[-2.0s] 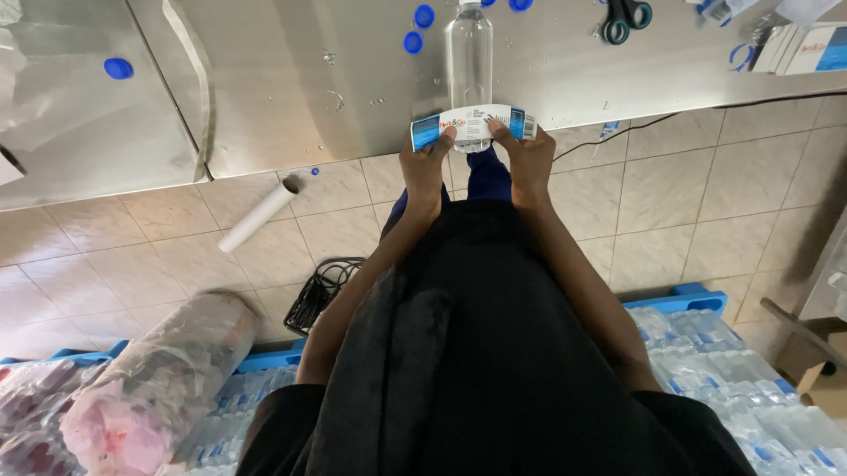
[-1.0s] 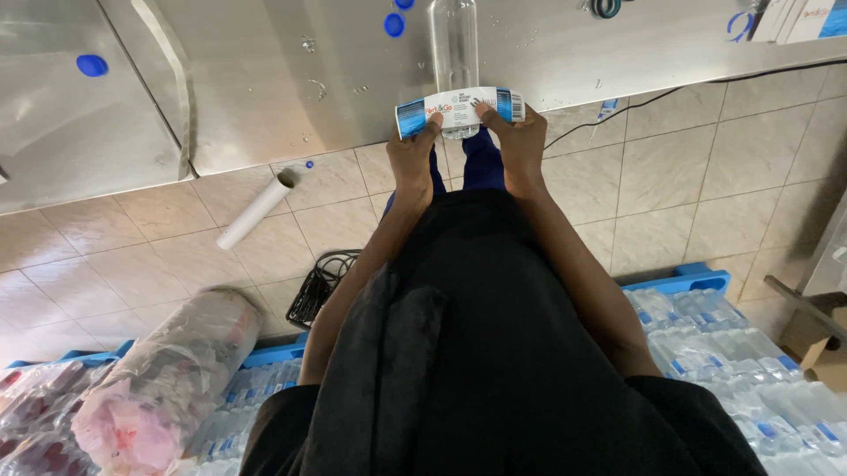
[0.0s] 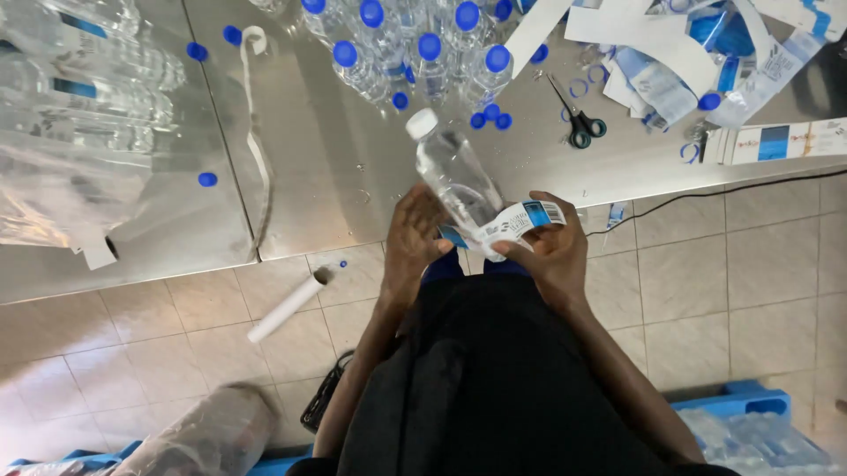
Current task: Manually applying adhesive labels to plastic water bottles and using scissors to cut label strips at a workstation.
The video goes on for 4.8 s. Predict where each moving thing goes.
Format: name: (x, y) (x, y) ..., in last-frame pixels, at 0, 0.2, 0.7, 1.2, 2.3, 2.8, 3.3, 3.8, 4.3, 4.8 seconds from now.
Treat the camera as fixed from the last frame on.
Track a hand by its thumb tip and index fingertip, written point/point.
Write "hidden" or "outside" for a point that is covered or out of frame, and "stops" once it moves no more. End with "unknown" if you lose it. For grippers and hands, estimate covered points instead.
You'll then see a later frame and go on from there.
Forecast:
clear plastic bottle with white cap: (459, 181) (414, 211) (399, 250) (465, 265) (352, 295) (245, 80) outside (234, 6) stops
blue and white bottle label: (507, 225) (477, 215) (449, 260) hidden hidden (257, 95) (259, 66) (260, 40) (261, 19) (261, 19)
strip of round stickers: (253, 143) (253, 143) (253, 143) (253, 143) (253, 143) (253, 143) (253, 143) (253, 143) (253, 143) (239, 153)
left hand: (459, 244)/(421, 183) (423, 201)/(394, 166) (452, 252)/(406, 197) (499, 301)/(478, 222) (389, 249)/(362, 231) (324, 232)/(280, 217) (264, 446)/(312, 383) (159, 330)/(177, 349) (183, 341)/(192, 334) (233, 260)/(267, 260)
right hand: (494, 251)/(535, 195) (481, 229)/(537, 157) (430, 277)/(451, 195) (447, 266)/(463, 196) (375, 311)/(353, 260) (260, 106)/(261, 42) (251, 32)/outside (176, 442)/(97, 432) (95, 382)/(87, 384) (150, 317)/(179, 327)

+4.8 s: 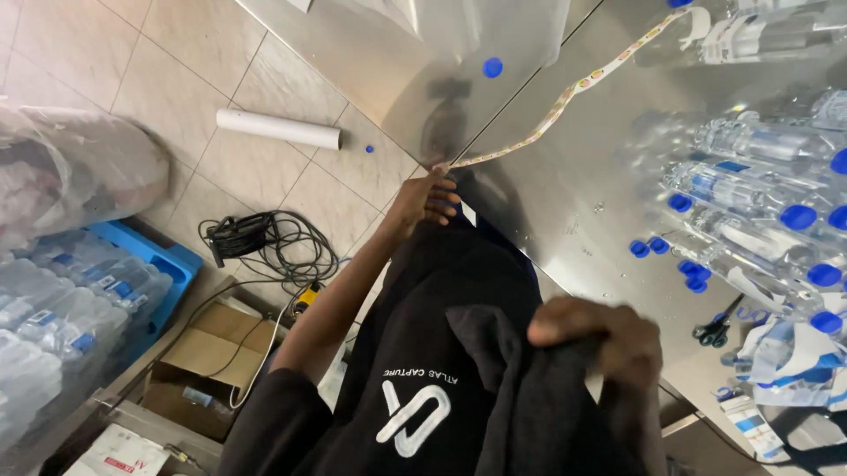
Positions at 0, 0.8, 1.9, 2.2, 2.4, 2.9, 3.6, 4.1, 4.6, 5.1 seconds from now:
strip of round stickers: (562, 102) (569, 99) (692, 117) (707, 117) (707, 130) (711, 130) (699, 131) (695, 110) stops
round pink and yellow sticker: hidden (483, 153) (670, 175) (691, 197) (700, 206) (711, 230) hidden hidden hidden hidden
left hand: (439, 166)/(452, 187) (478, 155)/(481, 166) (665, 171)/(662, 175) (673, 190)/(675, 187) (672, 202)/(674, 193) (688, 220)/(691, 206) (699, 230)/(701, 216) (710, 220)/(709, 213) (703, 219)/(703, 213) (696, 213)/(696, 209)
right hand: (626, 382)/(569, 358) (495, 162)/(497, 157) (683, 179)/(705, 172) (705, 198)/(732, 192) (714, 211)/(742, 203) (715, 233)/(741, 230) (723, 234)/(717, 229) (726, 223)/(729, 224) (732, 222)/(717, 223) (731, 221)/(715, 218)

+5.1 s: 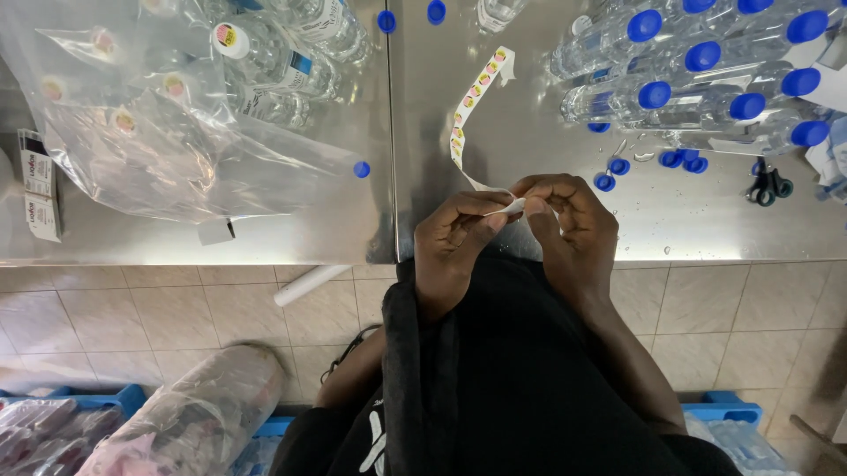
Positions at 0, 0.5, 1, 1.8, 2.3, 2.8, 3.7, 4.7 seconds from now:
strip of round stickers: (458, 127) (456, 129) (468, 129) (473, 133) (473, 143) (465, 139) (474, 75) (467, 46)
round pink and yellow sticker: hidden hidden hidden hidden (501, 187) (501, 184) (556, 33) outside
left hand: (501, 214)/(503, 208) (496, 211)/(499, 206) (481, 201)/(486, 191) (484, 204)/(479, 198) (478, 196)/(478, 199) (472, 188)/(475, 192) (447, 122)/(454, 126) (448, 85)/(457, 100)
right hand: (530, 199)/(526, 200) (530, 196)/(526, 196) (526, 197)/(516, 186) (505, 196)/(501, 192) (512, 193)/(507, 190) (507, 190)/(504, 189) (564, 36)/(560, 33) outside

